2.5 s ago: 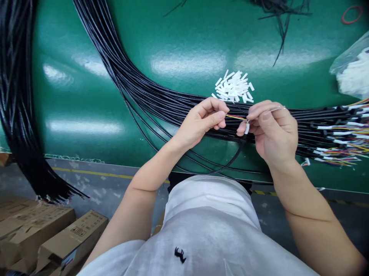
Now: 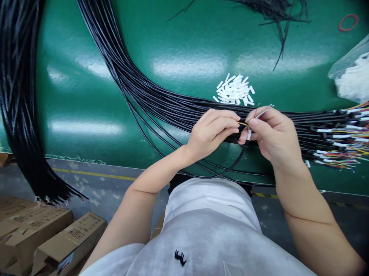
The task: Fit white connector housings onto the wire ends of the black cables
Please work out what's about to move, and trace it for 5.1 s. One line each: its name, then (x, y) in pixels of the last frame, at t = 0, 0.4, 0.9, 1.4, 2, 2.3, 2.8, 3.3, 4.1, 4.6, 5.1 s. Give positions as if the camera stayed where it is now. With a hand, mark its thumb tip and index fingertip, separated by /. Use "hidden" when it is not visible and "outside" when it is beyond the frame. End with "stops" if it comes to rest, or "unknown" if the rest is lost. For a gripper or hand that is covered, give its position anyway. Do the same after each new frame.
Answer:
white connector housing: hidden (226, 127) (223, 126) (222, 123) (220, 127) (219, 130) (217, 133) (217, 136) (228, 118) (227, 122) (231, 112)
left hand: (238, 131)/(239, 128) (239, 134)/(235, 126) (238, 129)/(233, 126) (231, 124)/(234, 118) (232, 126)/(240, 122) (239, 129)/(245, 122) (249, 134)/(232, 136) (242, 127)/(235, 128) (240, 114)/(227, 122) (240, 117)/(227, 122) (246, 124)/(234, 126)
right hand: (244, 120)/(247, 121) (239, 123)/(241, 125) (239, 123)/(243, 123) (253, 114)/(253, 119) (245, 120)/(251, 123) (241, 125)/(247, 124) (241, 132)/(244, 133) (235, 136)/(240, 138) (248, 116)/(252, 117) (249, 118)/(251, 119) (245, 124)/(258, 119)

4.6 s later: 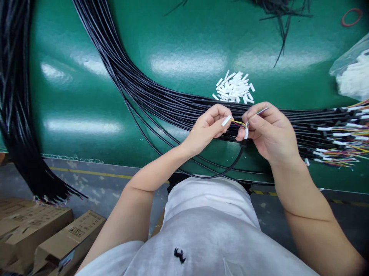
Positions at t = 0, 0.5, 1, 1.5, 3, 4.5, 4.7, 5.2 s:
white connector housing: (227, 120) (231, 110) (231, 112) (230, 108) hidden (235, 123) (234, 125) (233, 128)
left hand: (239, 115)/(227, 120) (246, 122)/(234, 125) (241, 117)/(230, 122) (234, 124)/(236, 127) (232, 111)/(231, 114) (242, 127)/(234, 121) (243, 132)/(234, 122) (244, 135)/(230, 125)
right hand: (249, 116)/(251, 117) (245, 122)/(258, 118) (239, 123)/(251, 118) (239, 125)/(250, 119) (240, 130)/(242, 128) (240, 126)/(240, 131) stops

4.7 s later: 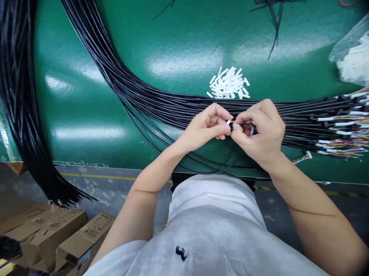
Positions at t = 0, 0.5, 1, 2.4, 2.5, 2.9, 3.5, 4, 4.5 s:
black cable with colored wire ends: (232, 164) (232, 164) (232, 164) (230, 156) stops
white connector housing: (229, 122) (227, 125) (228, 126) (227, 115) (223, 115) (224, 109) (219, 117) (215, 113) hidden
left hand: (237, 129)/(229, 119) (237, 132)/(226, 122) (233, 134)/(226, 124) (231, 116)/(225, 117) (227, 115)/(223, 115) (231, 123)/(233, 125) (233, 117)/(228, 116) (231, 111)/(226, 113) (221, 102)/(222, 113)
right hand: (236, 123)/(236, 128) (235, 124)/(234, 129) (235, 125)/(234, 133) (239, 108)/(239, 115) (238, 110)/(238, 116) (236, 111)/(239, 115) (233, 117)/(229, 120) (237, 119)/(236, 120) (243, 113)/(237, 116)

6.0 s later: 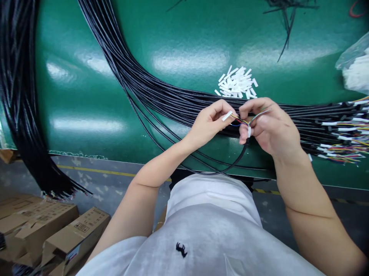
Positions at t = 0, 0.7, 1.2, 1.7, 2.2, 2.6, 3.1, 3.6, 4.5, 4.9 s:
white connector housing: (227, 116) (255, 97) (239, 106) (240, 107) (237, 115) (237, 115) (237, 118) (230, 107) hidden hidden
left hand: (245, 112)/(232, 118) (245, 117)/(230, 119) (245, 117)/(233, 121) (236, 105)/(241, 98) (242, 114)/(240, 113) (246, 116)/(238, 115) (247, 121)/(237, 118) (241, 106)/(232, 106) (238, 99)/(230, 108) (239, 100)/(229, 110)
right hand: (248, 123)/(244, 111) (263, 100)/(266, 102) (244, 120)/(247, 118) (243, 119)/(245, 123) (242, 120)/(243, 124) (244, 121)/(243, 124) (244, 121)/(242, 125) (251, 109)/(250, 112) (254, 107)/(254, 113) (256, 107)/(253, 114)

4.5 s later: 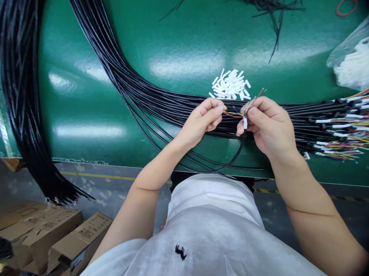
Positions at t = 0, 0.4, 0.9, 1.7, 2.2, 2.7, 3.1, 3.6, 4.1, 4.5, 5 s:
left hand: (230, 102)/(223, 110) (231, 102)/(222, 112) (229, 104)/(222, 112) (230, 103)/(221, 112) (230, 103)/(221, 112) (230, 103)/(221, 112) (234, 106)/(222, 114) (237, 116)/(231, 116) (237, 118)/(225, 121) (237, 117)/(232, 115) (237, 115)/(231, 116)
right hand: (245, 108)/(246, 114) (246, 109)/(246, 115) (241, 109)/(245, 115) (240, 113)/(243, 116) (240, 114)/(241, 117) (242, 115)/(245, 117) (242, 112)/(248, 112) (233, 123)/(243, 131) (231, 123)/(237, 123) stops

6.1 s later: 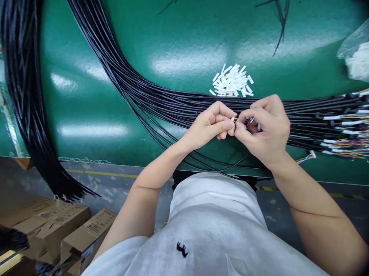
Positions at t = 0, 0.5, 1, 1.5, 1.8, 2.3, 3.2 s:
white connector housing: (233, 119) (226, 112) (228, 114) (231, 116) stops
left hand: (242, 121)/(232, 118) (235, 112)/(234, 111) (240, 120)/(237, 115) (240, 116)/(229, 121) (239, 115)/(234, 114) (240, 115)/(231, 116) (239, 119)/(236, 116)
right hand: (235, 120)/(238, 125) (243, 112)/(243, 112) (233, 122)/(240, 129) (237, 121)/(238, 124) (240, 121)/(242, 126) (235, 121)/(241, 126) (239, 119)/(242, 124)

